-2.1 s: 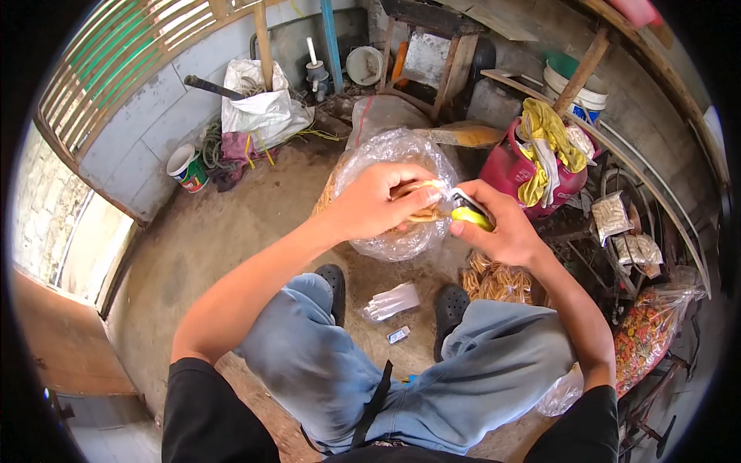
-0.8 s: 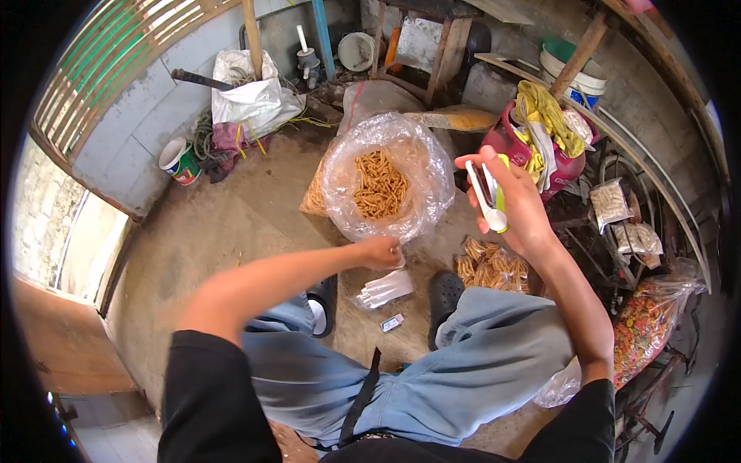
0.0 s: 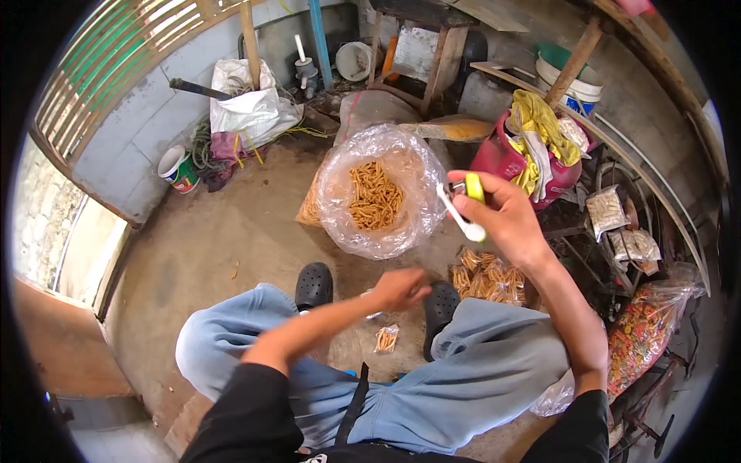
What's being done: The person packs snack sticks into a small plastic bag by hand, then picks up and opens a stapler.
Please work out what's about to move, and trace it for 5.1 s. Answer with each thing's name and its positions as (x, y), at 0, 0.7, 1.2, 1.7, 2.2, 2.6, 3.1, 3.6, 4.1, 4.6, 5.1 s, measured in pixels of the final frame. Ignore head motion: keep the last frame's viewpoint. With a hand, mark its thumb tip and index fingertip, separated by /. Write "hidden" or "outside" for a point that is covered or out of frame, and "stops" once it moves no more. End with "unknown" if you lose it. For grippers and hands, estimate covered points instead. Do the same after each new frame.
green and white stapler: (463, 204) (447, 192) (443, 184) (444, 199) (460, 203) (463, 208) (465, 208) (436, 205) (383, 210) (373, 207) (376, 212)
left hand: (425, 293)/(420, 280) (423, 197)/(415, 173) (385, 184)/(369, 145) (379, 191)/(364, 151) (384, 210)/(367, 157) (383, 219)/(375, 166) (382, 214)/(378, 163) (369, 173)/(382, 128) (332, 114)/(391, 142) (328, 112)/(381, 137) (350, 113)/(398, 157)
right hand: (458, 200)/(452, 182) (471, 183)/(474, 157) (495, 220)/(527, 182) (460, 274)/(512, 228) (478, 286)/(540, 240) (477, 297)/(548, 276) (481, 298)/(557, 266) (453, 306)/(532, 254) (385, 307)/(405, 257) (393, 281)/(378, 268) (392, 262)/(411, 163)

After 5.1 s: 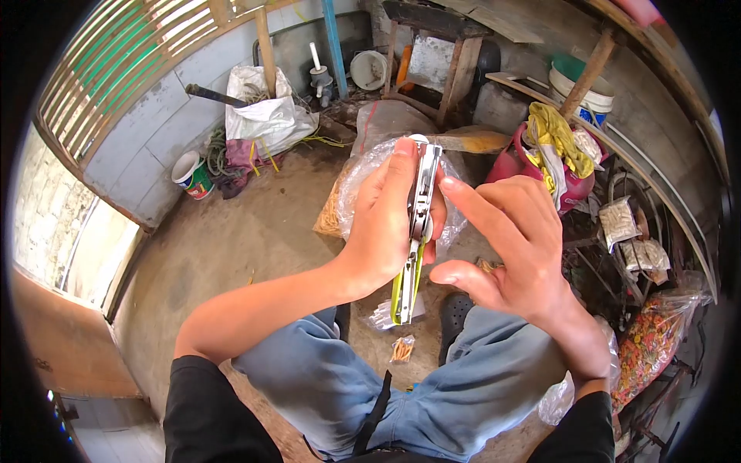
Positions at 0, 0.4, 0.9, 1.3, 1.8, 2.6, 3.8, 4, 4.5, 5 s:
green and white stapler: (418, 234) (423, 242) (427, 244) (425, 245) (428, 244) (428, 229) (388, 234) (418, 212) (420, 202) (440, 234)
short strip of metal staples: hidden hidden hidden hidden hidden hidden (442, 223) (462, 229) (483, 236) hidden
left hand: (394, 135)/(438, 180) (423, 149)/(451, 191) (432, 152)/(456, 201) (434, 158)/(455, 199) (441, 155)/(461, 203) (445, 155)/(451, 195) (413, 170)/(415, 202) (421, 167)/(430, 206) (452, 221)/(439, 210) (454, 246)/(442, 221)
right hand: (435, 283)/(457, 189) (442, 259)/(466, 192) (454, 254)/(483, 189) (451, 254)/(475, 187) (514, 223)/(527, 205) (495, 193)/(490, 177) (466, 206)/(435, 189) (479, 214)/(453, 190) (523, 215)/(475, 190) (522, 219)/(455, 194)

